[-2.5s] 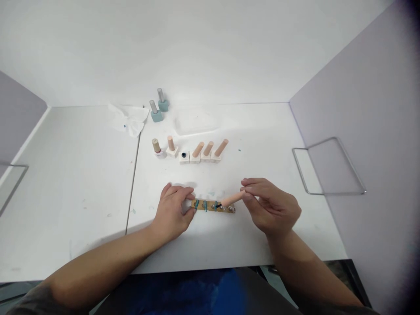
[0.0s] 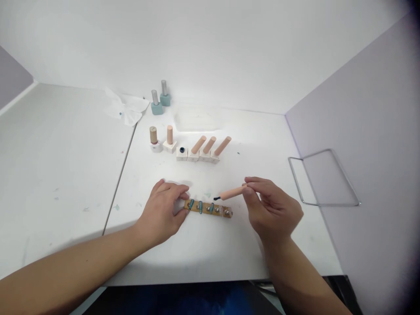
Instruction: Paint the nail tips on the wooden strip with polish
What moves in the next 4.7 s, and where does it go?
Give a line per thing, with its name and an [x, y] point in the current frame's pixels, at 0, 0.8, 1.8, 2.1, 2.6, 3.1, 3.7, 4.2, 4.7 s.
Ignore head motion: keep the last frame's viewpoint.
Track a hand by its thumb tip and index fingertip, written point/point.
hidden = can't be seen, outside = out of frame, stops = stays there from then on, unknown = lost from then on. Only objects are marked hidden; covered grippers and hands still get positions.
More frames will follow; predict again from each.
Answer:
nail polish brush with peach handle: [232, 192] [231, 198] [225, 196] [230, 190] [229, 188] [229, 188] [224, 205] [229, 194] [228, 199]
right hand: [245, 190]/[245, 189] [244, 188]/[245, 187] [237, 189]/[237, 187] [245, 184]/[247, 180] [242, 184]/[244, 180] [243, 183]/[243, 180] [237, 197]/[238, 197] [241, 189]/[243, 186] [240, 195]/[242, 193]

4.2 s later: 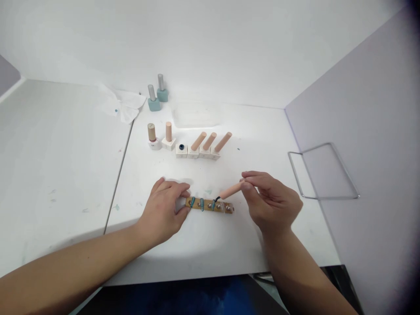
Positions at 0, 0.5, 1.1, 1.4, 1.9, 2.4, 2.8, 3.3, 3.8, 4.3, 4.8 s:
nail polish brush with peach handle: [230, 191] [230, 196] [227, 198] [230, 194] [234, 190] [230, 197] [231, 205] [231, 188] [231, 186] [227, 202] [229, 195]
right hand: [243, 185]/[245, 183] [242, 191]/[244, 190] [241, 190]/[240, 190] [245, 184]/[239, 190] [250, 186]/[251, 184] [245, 190]/[245, 192] [245, 194]/[243, 196] [247, 183]/[248, 180] [247, 181]/[247, 178] [242, 193]/[241, 192] [243, 191]/[243, 190]

